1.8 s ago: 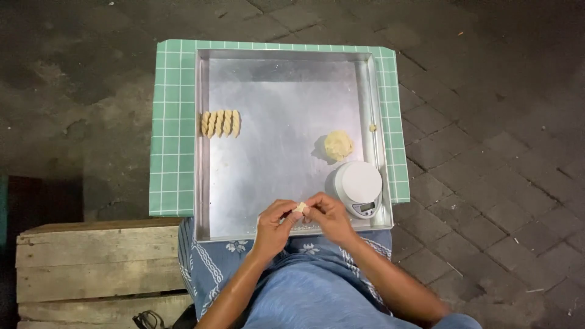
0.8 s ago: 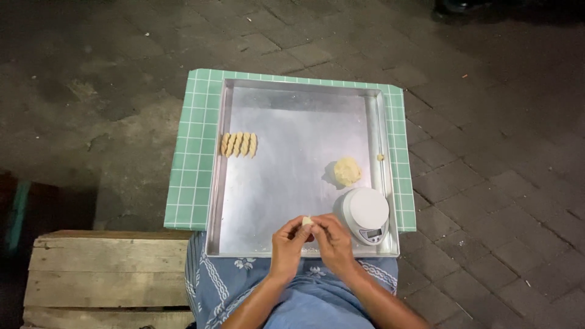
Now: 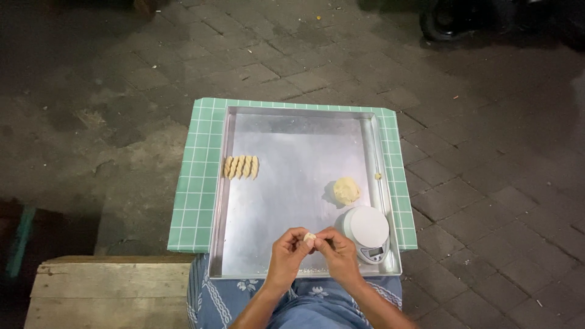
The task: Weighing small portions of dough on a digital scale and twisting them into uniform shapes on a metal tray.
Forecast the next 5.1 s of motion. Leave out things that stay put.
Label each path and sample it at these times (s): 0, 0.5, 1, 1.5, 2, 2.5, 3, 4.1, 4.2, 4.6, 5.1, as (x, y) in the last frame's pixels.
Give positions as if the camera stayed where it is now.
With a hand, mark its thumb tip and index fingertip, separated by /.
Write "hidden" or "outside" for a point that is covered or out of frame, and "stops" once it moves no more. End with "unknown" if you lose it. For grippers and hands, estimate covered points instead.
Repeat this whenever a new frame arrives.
left hand: (310, 240)/(311, 231) (309, 237)/(318, 236) (308, 240)/(320, 236) (314, 238)/(325, 242) (305, 236)/(321, 245) (308, 236)/(323, 239) (311, 239)/(324, 245) (313, 245)/(325, 232) (311, 241)/(320, 227) (308, 239)/(312, 226) (314, 244)/(320, 242)

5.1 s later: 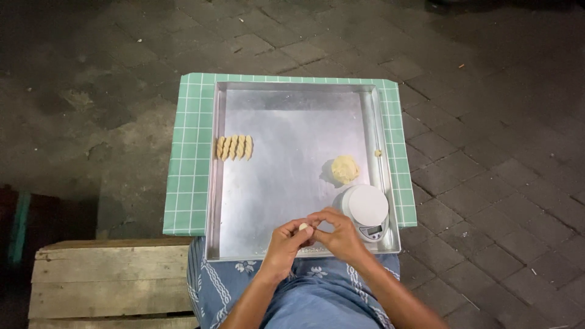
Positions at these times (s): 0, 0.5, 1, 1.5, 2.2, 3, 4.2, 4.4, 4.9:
left hand: (309, 230)/(315, 228) (304, 229)/(311, 225) (306, 232)/(303, 223) (304, 229)/(310, 217) (301, 227)/(309, 217) (300, 227)/(313, 220) (302, 235)/(305, 229) (296, 229)/(302, 227) (301, 230)/(307, 228)
right hand: (312, 233)/(310, 220) (306, 238)/(305, 224) (306, 242)/(306, 228) (309, 236)/(306, 228) (309, 235)/(308, 228) (310, 237)/(307, 229) (305, 235)/(301, 230) (300, 240)/(295, 226) (307, 237)/(303, 226)

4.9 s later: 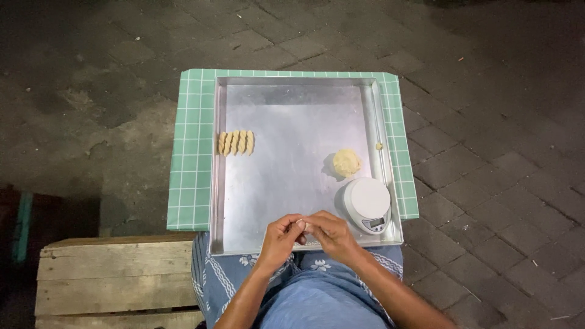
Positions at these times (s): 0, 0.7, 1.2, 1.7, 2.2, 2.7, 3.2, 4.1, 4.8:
small piece of pale dough: (301, 222) (303, 229) (306, 228) (316, 227) (311, 211) (302, 193) hidden hidden hidden
left hand: (302, 223)/(308, 220) (303, 234)/(304, 225) (306, 229)/(310, 226) (314, 228)/(316, 222) (306, 214)/(306, 211) (295, 204)/(296, 194) (297, 227)/(287, 211) stops
right hand: (308, 230)/(304, 218) (310, 229)/(305, 221) (314, 229)/(310, 227) (319, 231)/(314, 223) (316, 214)/(313, 209) (314, 199)/(308, 189) (283, 192)/(298, 167) (289, 208)/(304, 181) (286, 201)/(302, 174)

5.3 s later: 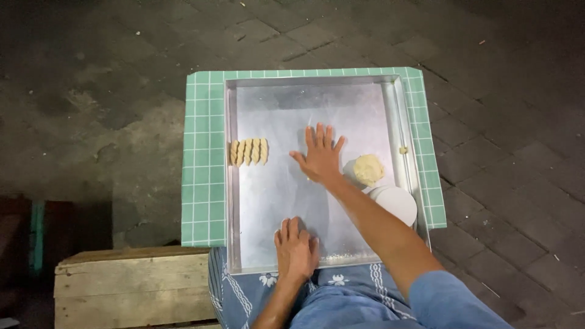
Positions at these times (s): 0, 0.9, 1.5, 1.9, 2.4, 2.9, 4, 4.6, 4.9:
left hand: (315, 241)/(308, 236) (315, 242)/(309, 233) (315, 240)/(308, 236) (314, 242)/(309, 239) (315, 237)/(309, 246) stops
right hand: (292, 154)/(310, 128) (302, 210)/(316, 180) (297, 178)/(309, 151) (297, 193)/(309, 165) (305, 225)/(311, 195) (295, 198)/(307, 167) (293, 176)/(311, 147) (299, 205)/(314, 173) (290, 162)/(308, 134)

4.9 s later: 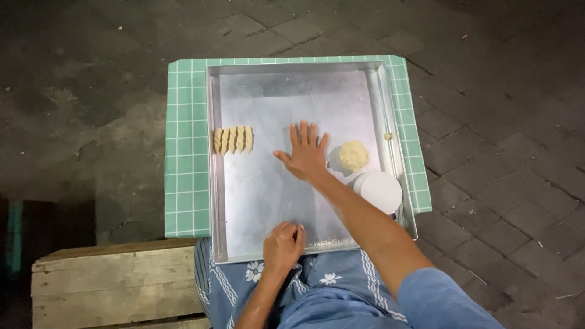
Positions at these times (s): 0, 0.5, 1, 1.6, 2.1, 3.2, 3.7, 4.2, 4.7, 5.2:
left hand: (300, 227)/(295, 238) (303, 230)/(297, 239) (304, 230)/(298, 238) (302, 229)/(296, 238) (299, 228)/(294, 238) (303, 229)/(297, 241) (307, 227)/(297, 238) (310, 232)/(296, 243) outside unknown
right hand: (276, 153)/(294, 126) (281, 160)/(296, 133) (286, 210)/(304, 176) (288, 198)/(304, 168) (278, 163)/(294, 137) (312, 187)/(328, 161) (296, 199)/(308, 172) (289, 188)/(302, 161) (288, 179)/(304, 153) (289, 192)/(302, 165)

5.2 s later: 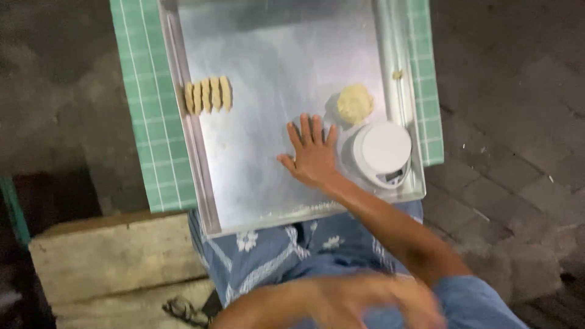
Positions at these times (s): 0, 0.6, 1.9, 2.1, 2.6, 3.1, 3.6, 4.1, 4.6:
right hand: (280, 154)/(292, 121) (279, 161)/(288, 127) (294, 173)/(302, 135) (293, 173)/(303, 136) (296, 184)/(306, 145) (293, 174)/(303, 137) (293, 168)/(303, 131) (297, 166)/(309, 128) (296, 183)/(305, 144)

